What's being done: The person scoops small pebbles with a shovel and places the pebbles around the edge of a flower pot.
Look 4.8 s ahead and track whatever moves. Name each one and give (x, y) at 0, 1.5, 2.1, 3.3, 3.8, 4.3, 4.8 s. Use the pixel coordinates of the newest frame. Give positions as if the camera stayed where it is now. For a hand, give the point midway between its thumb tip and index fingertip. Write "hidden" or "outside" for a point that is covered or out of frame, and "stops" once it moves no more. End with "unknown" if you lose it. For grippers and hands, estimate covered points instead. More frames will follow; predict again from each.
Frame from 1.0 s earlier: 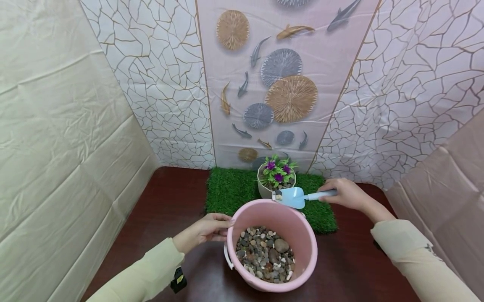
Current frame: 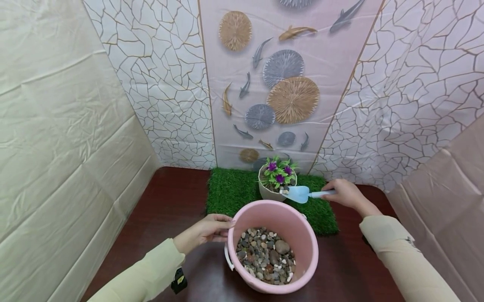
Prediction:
light blue garden shovel: (304, 195) (295, 186) (295, 185) (306, 188) (289, 211) (282, 229) (276, 234)
right hand: (324, 194) (315, 187) (314, 184) (331, 188) (317, 208) (307, 228) (300, 228)

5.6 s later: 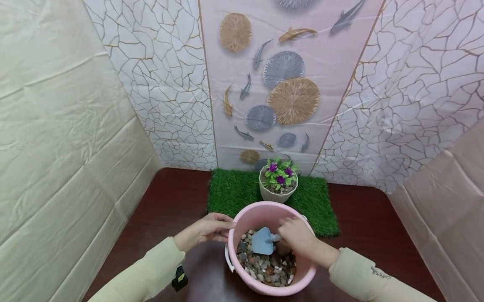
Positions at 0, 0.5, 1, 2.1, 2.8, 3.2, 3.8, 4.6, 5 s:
light blue garden shovel: (265, 241) (263, 246) (261, 248) (275, 227) (293, 210) (304, 204) (312, 197) (318, 190) (311, 187)
right hand: (288, 237) (286, 241) (284, 240) (298, 221) (316, 209) (325, 204) (334, 197) (336, 192) (330, 189)

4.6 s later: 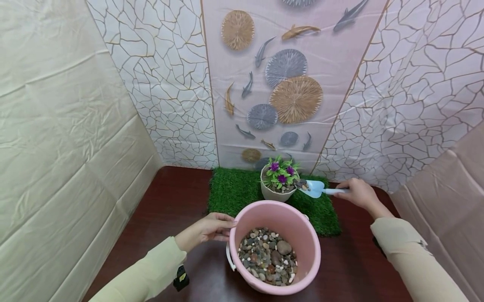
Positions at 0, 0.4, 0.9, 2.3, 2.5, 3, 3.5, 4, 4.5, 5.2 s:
light blue garden shovel: (320, 190) (313, 186) (306, 179) (298, 169) (298, 168) (298, 164) (303, 164) (310, 164) (317, 163) (315, 162)
right hand: (338, 192) (332, 188) (322, 181) (309, 172) (309, 171) (314, 167) (322, 166) (330, 168) (338, 168) (337, 169)

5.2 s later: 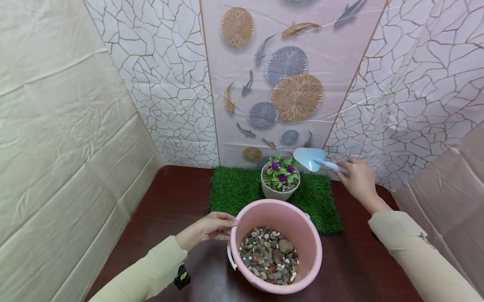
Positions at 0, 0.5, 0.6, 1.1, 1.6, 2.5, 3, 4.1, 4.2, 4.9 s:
light blue garden shovel: (316, 160) (304, 164) (301, 164) (284, 186) (279, 214) (277, 250) (269, 249) (266, 237) (266, 236) (283, 209)
right hand: (338, 167) (328, 171) (326, 173) (311, 189) (307, 213) (300, 238) (293, 239) (292, 228) (293, 227) (309, 205)

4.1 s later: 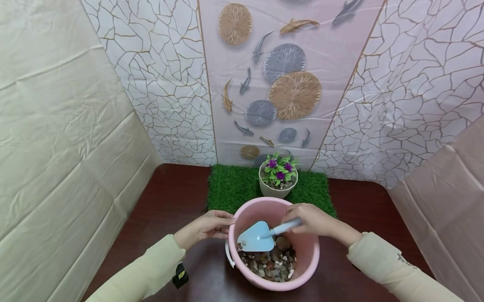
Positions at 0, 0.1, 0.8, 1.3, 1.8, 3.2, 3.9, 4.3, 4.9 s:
light blue garden shovel: (264, 235) (264, 234) (281, 207) (297, 193) (303, 194) (302, 187) (294, 201) (280, 234) (268, 249)
right hand: (290, 226) (291, 225) (307, 203) (322, 193) (325, 195) (325, 188) (321, 199) (305, 226) (292, 241)

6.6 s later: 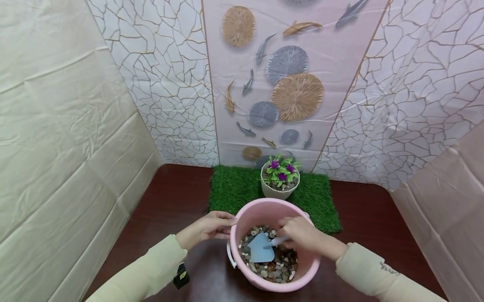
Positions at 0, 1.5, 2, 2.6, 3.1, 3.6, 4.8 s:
light blue garden shovel: (265, 247) (282, 212) (296, 200) (310, 196) (299, 196) (291, 190) (284, 187)
right hand: (286, 241) (307, 209) (322, 199) (332, 197) (319, 196) (307, 190) (302, 188)

